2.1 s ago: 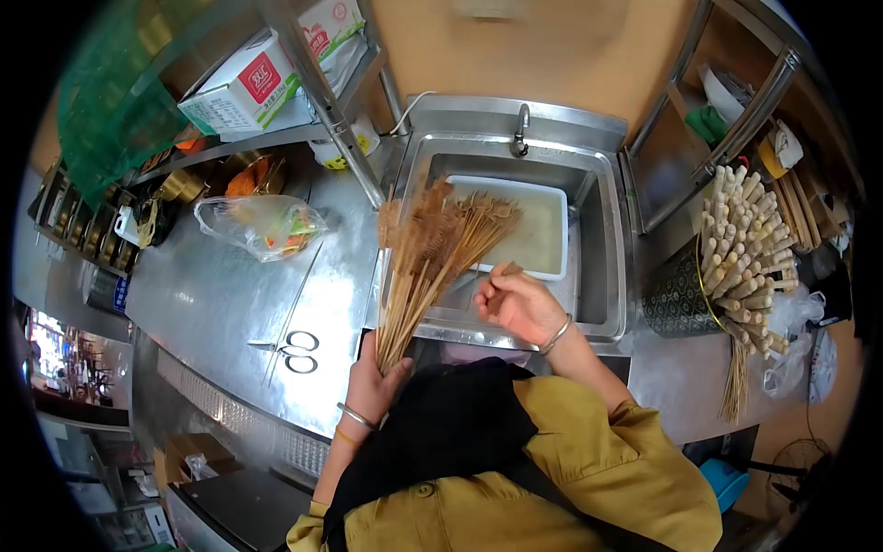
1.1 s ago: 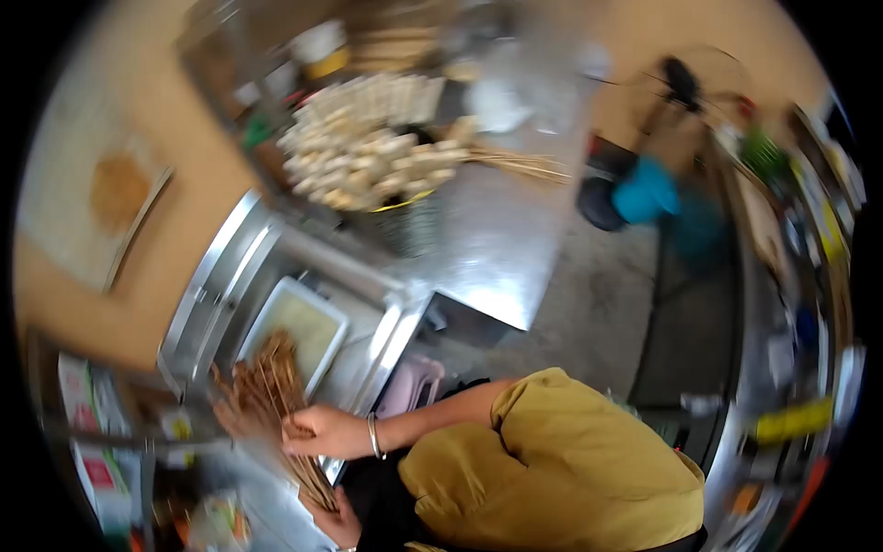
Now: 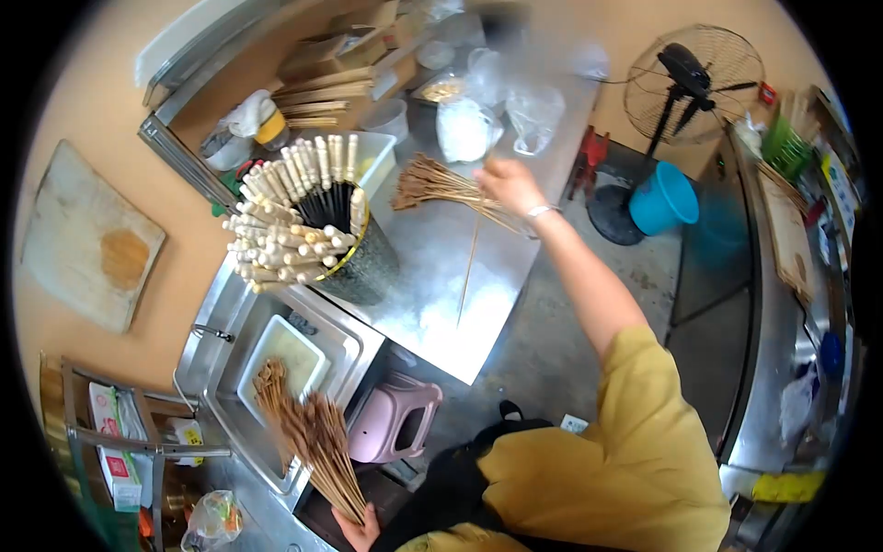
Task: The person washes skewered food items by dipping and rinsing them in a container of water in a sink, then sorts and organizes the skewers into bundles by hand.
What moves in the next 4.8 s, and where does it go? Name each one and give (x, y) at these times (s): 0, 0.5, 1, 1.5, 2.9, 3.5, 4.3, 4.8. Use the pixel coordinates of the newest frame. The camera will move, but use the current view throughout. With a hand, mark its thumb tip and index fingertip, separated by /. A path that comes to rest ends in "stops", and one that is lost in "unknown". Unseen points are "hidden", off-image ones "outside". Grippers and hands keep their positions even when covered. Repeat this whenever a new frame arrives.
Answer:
bundle of brown tripe skewers: (326, 455) (313, 491) (388, 455) (396, 493) (211, 464) (247, 429) (205, 368) (191, 379)
left hand: (367, 506)/(341, 499) (367, 520)/(334, 515) (399, 516)/(369, 491) (402, 547)/(382, 529) (253, 498)/(225, 484) (245, 445)/(245, 430) (229, 396)/(229, 400) (225, 417)/(223, 414)
right hand: (473, 175)/(483, 183) (435, 268)/(431, 271) (591, 492)/(587, 491) (540, 499)/(542, 499) (236, 492)/(238, 486) (242, 421)/(243, 428) (214, 367)/(214, 361) (159, 365)/(153, 360)

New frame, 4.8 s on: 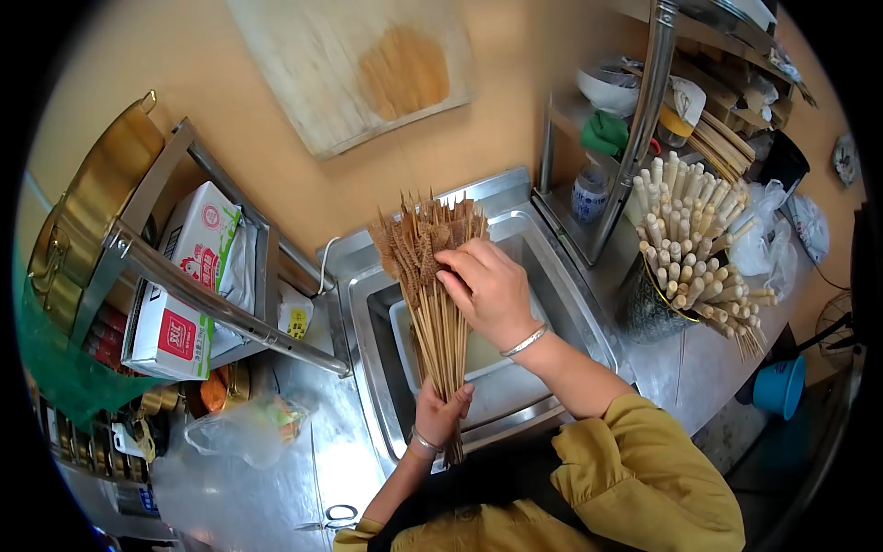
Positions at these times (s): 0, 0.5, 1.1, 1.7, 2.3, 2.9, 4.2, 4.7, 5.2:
bundle of brown tripe skewers: (435, 301) (428, 309) (426, 312) (422, 313) (418, 312) (414, 310) (421, 314) stops
left hand: (469, 385)/(459, 375) (464, 384)/(449, 381) (441, 387)/(448, 392) (439, 387)/(444, 391) unknown
right hand: (450, 272)/(449, 258) (426, 256)/(440, 240) (414, 242)/(416, 237) (407, 278)/(415, 273) (415, 267)/(416, 267) (488, 247)/(495, 236) (450, 239)/(447, 204) (452, 244)/(437, 197) (459, 290)/(454, 281)

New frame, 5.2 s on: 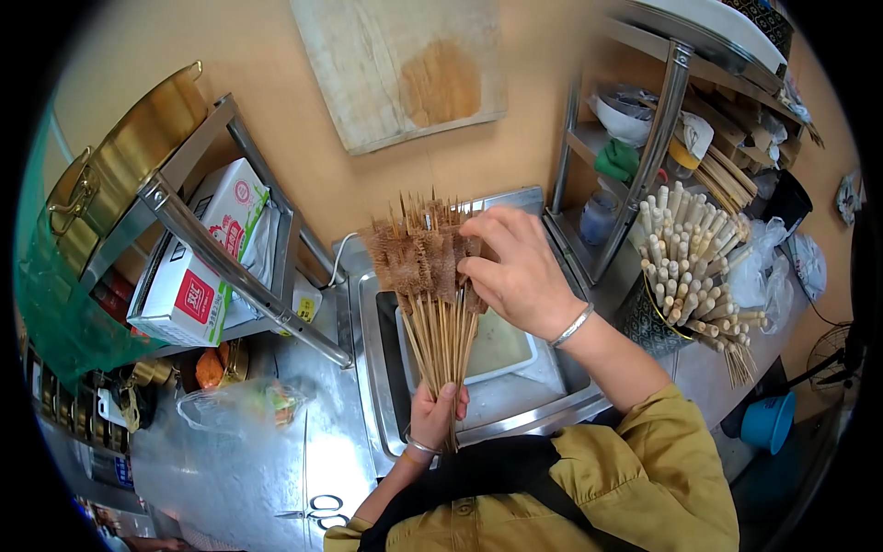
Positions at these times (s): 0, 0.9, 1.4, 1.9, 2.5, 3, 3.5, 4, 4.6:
bundle of brown tripe skewers: (437, 306) (428, 312) (432, 303) (427, 307) (450, 285) (467, 292) (492, 359) stops
left hand: (451, 382)/(457, 383) (457, 390)/(455, 389) (461, 379)/(454, 382) (445, 376)/(452, 373) (472, 380)/(440, 351) (481, 367)/(472, 370) (500, 364)/(500, 375) stops
right hand: (484, 278)/(481, 268) (453, 289)/(469, 282) (427, 341)/(421, 311) (453, 318)/(437, 327) (430, 325)/(426, 301) (476, 310)/(446, 301) (495, 336)/(485, 343) (497, 316)/(501, 309) (475, 354)/(473, 341)

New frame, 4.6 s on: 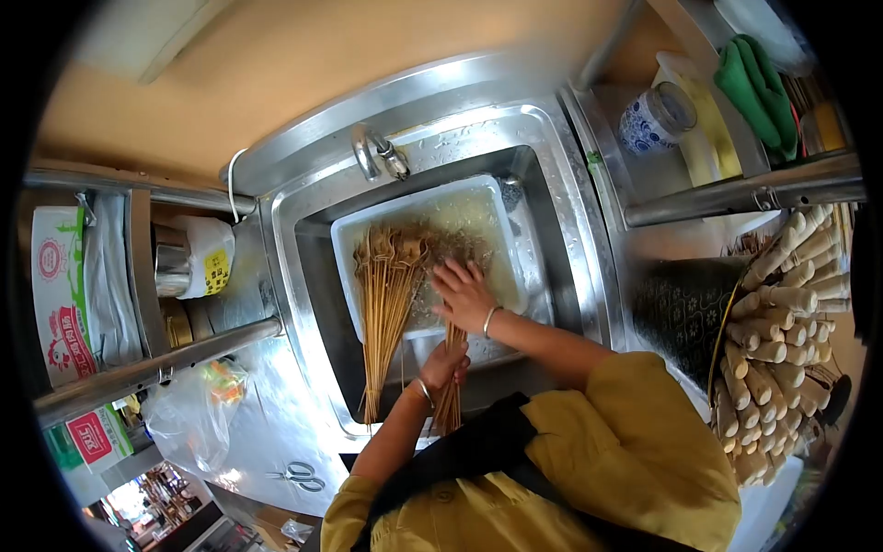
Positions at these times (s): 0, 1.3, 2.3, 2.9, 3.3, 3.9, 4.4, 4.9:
bundle of brown tripe skewers: (454, 324) (460, 324) (462, 342) (414, 338) (393, 334) (415, 328) (394, 324) (417, 314)
left hand: (467, 343)/(462, 350) (473, 344)/(469, 350) (444, 397)/(436, 382) (425, 387)/(424, 395) (400, 373)/(394, 378) (435, 367)/(421, 373) (419, 355)/(406, 357) (425, 374)/(404, 359)
right hand: (438, 310)/(437, 282) (443, 314)/(448, 284) (452, 312)/(475, 299) (425, 293)/(423, 266) (359, 243)/(364, 198) (384, 272)/(394, 244) (403, 305)/(412, 264) (414, 263)/(420, 260)

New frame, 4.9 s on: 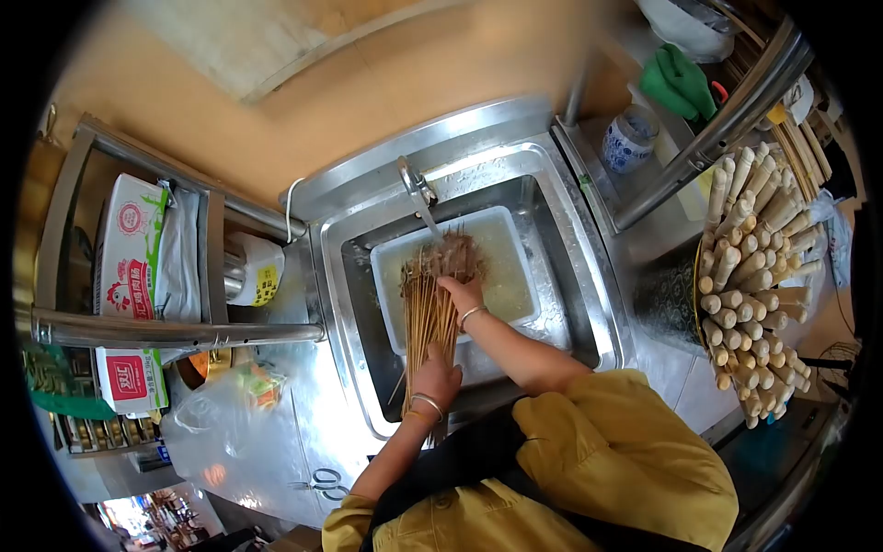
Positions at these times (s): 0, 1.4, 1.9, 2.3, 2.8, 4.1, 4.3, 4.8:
left hand: (453, 365)/(435, 352) (461, 365)/(453, 367) (460, 365)/(454, 365) (465, 362)/(455, 363) (462, 363)/(450, 360) (455, 361)/(436, 354) stops
right hand: (443, 274)/(448, 273) (463, 261)/(469, 260) (459, 268)/(465, 273) (470, 250)/(485, 249) (458, 253)/(465, 252) (450, 241)/(459, 241) (454, 236)/(461, 226) (424, 292)/(427, 271)

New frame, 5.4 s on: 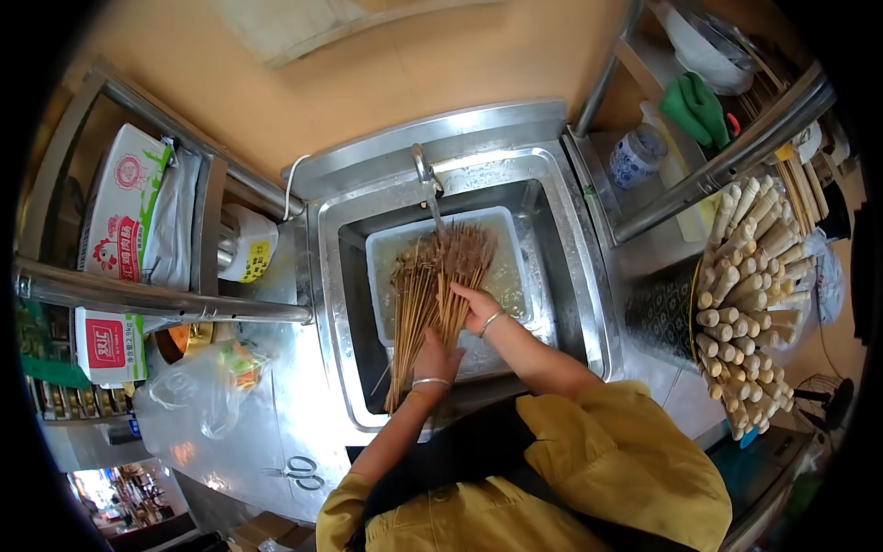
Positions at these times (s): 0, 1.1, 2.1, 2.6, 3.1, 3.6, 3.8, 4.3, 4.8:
bundle of brown tripe skewers: (457, 297) (498, 307) (495, 320) (494, 312) (495, 313) (490, 316) (484, 312) (480, 315) (475, 310)
left hand: (456, 345)/(438, 330) (414, 362)/(392, 323) (410, 200)/(407, 194) (417, 206)/(416, 201) (445, 190)/(438, 189) (497, 327)/(501, 331) (502, 348)/(498, 340) (495, 339)/(491, 337) (485, 343)/(482, 339)
right hand: (454, 282)/(445, 284) (484, 300)/(487, 307) (480, 284)/(486, 291) (481, 308)/(500, 291) (481, 307)/(493, 294) (476, 294)/(478, 297) (479, 284)/(499, 257) (468, 277)/(477, 262) (486, 247)/(487, 252)

